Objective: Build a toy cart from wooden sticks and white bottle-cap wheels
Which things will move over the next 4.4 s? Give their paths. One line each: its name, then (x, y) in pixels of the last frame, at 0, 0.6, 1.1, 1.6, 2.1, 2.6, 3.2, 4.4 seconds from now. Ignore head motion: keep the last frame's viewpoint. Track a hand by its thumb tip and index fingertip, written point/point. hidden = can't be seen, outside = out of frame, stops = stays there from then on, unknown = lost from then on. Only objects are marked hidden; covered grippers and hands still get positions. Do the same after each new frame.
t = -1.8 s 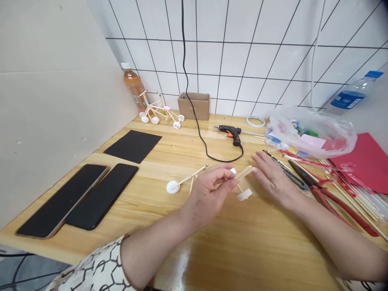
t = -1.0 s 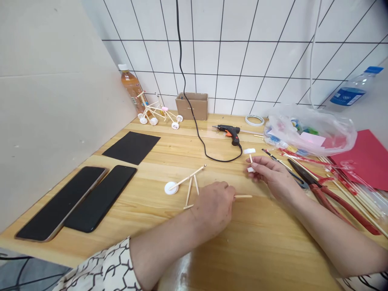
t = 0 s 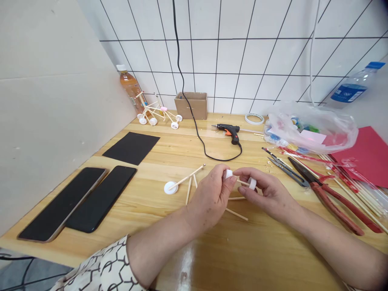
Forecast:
wooden axle with two white bottle-cap wheels: (241, 181) (240, 179) (239, 179) (238, 176) (238, 176) (238, 177) (239, 178) (246, 168)
left hand: (234, 176)/(233, 174) (231, 176)/(233, 176) (231, 175)/(233, 180) (231, 174)/(232, 174) (231, 174)/(233, 180) (231, 174)/(232, 181) (232, 176)/(231, 179) (230, 197)/(229, 201)
right hand: (239, 187)/(234, 177) (242, 183)/(241, 181) (243, 182)/(241, 182) (241, 183)/(243, 168) (244, 182)/(241, 172) (246, 183)/(241, 173) (242, 186)/(238, 169) (250, 171)/(249, 161)

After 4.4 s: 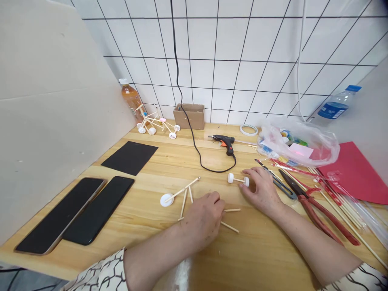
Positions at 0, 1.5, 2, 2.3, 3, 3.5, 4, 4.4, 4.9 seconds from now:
pair of short wooden sticks: (229, 218) (232, 224) (234, 224) (233, 226) (229, 221) (233, 214) (233, 192) (228, 206) (227, 209)
left hand: (222, 210)/(221, 213) (219, 226)/(218, 224) (215, 233)/(218, 230) (214, 231)/(219, 233) (213, 232)/(215, 228) (218, 226)/(216, 226) (225, 203)/(223, 204) (198, 182)/(190, 175) (191, 188)/(189, 182)
right hand: (242, 183)/(242, 173) (238, 188)/(237, 181) (239, 188)/(237, 181) (238, 188)/(237, 181) (241, 185)/(239, 185) (242, 182)/(243, 174) (233, 194)/(230, 197) (225, 202)/(229, 211) (223, 206)/(230, 217)

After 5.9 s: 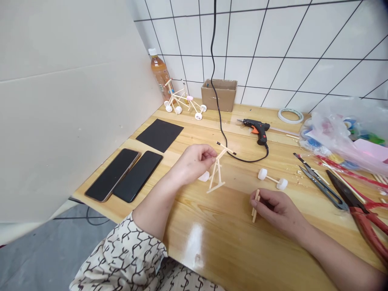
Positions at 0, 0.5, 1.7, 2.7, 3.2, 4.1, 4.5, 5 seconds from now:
pair of short wooden sticks: (255, 205) (255, 206) (256, 206) (251, 205) (243, 199) (246, 196) (252, 193) (251, 191)
wooden stick cart frame with one white wheel: (216, 166) (224, 164) (232, 165) (232, 166) (231, 167) (233, 169) (232, 172) (229, 174)
left hand: (216, 160)/(218, 160) (225, 160)/(225, 157) (234, 162)/(233, 157) (234, 163)/(233, 158) (235, 164)/(233, 159) (234, 164)/(234, 160) (235, 166)/(234, 163) (231, 168)/(233, 165)
right hand: (251, 200)/(258, 213) (251, 201)/(259, 213) (252, 202)/(257, 212) (256, 198)/(253, 193) (256, 199)/(253, 192) (249, 211)/(252, 220) (251, 205)/(255, 213) (251, 203)/(249, 207)

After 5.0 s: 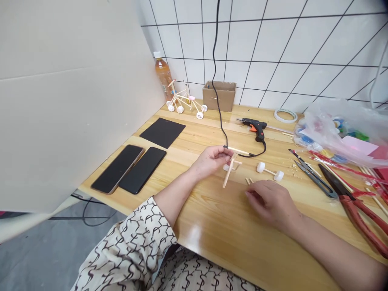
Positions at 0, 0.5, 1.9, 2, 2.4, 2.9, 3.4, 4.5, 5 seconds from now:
pair of short wooden sticks: (250, 183) (244, 192) (257, 206) stops
left hand: (232, 159)/(234, 157) (231, 158)/(235, 157) (220, 188)/(212, 182) (219, 186)/(214, 184) (216, 183)/(216, 185) (216, 183)/(213, 188) (217, 183)/(214, 182) (217, 182)/(215, 186) (215, 181)/(214, 188)
right hand: (250, 192)/(249, 196) (245, 176)/(246, 171) (238, 169)/(236, 171) stops

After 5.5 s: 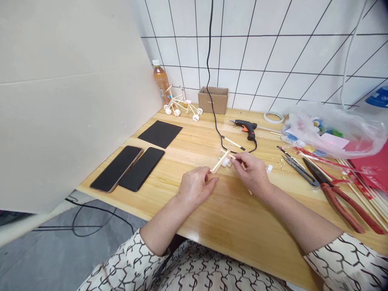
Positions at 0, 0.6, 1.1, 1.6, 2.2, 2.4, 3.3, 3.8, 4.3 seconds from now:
pair of short wooden sticks: (250, 192) (250, 192) (250, 192) (244, 178) (242, 179) (242, 179) (237, 173) (236, 171) (234, 176)
left hand: (215, 178)/(211, 178) (216, 158)/(219, 153) (221, 156)/(223, 157) (219, 152)/(221, 154) (218, 152)/(218, 154) (218, 152)/(218, 154) (215, 152)/(215, 153) stops
right hand: (234, 160)/(231, 162) (233, 158)/(229, 159) (236, 158)/(234, 155) (249, 184)/(256, 189) (254, 184)/(254, 189) (253, 184)/(253, 189) (240, 177)/(239, 176) (240, 174)/(240, 177) (239, 181)/(239, 181)

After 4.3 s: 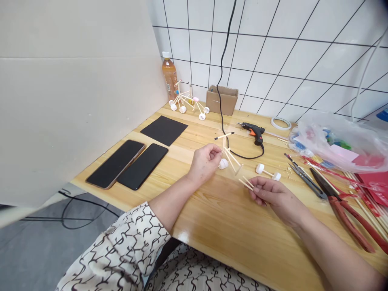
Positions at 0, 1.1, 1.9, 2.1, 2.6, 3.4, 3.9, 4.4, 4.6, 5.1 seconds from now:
pair of short wooden sticks: (249, 185) (254, 183) (250, 194) (251, 197) (265, 197) (270, 193) (271, 192) (271, 193) (271, 194) (259, 204)
wooden stick cart frame with one white wheel: (228, 154) (230, 173) (231, 175) (231, 178) (231, 180) (240, 181) (245, 181) (243, 180) (251, 181) (259, 179)
left hand: (222, 154)/(222, 155) (232, 168)/(231, 170) (231, 173)/(233, 176) (232, 176)/(234, 178) (237, 176)/(235, 180) (241, 172)/(235, 173) (241, 169)/(235, 175) (242, 173)/(237, 176) (248, 172)/(244, 171) (259, 193)/(254, 199)
right hand: (249, 189)/(247, 188) (253, 185)/(250, 190) (242, 192)/(241, 198) (243, 192)/(241, 200) (252, 190)/(249, 197) (257, 186)/(253, 193) (256, 186)/(253, 194) (258, 186)/(253, 193) (257, 185)/(253, 193) (242, 198)/(239, 203)

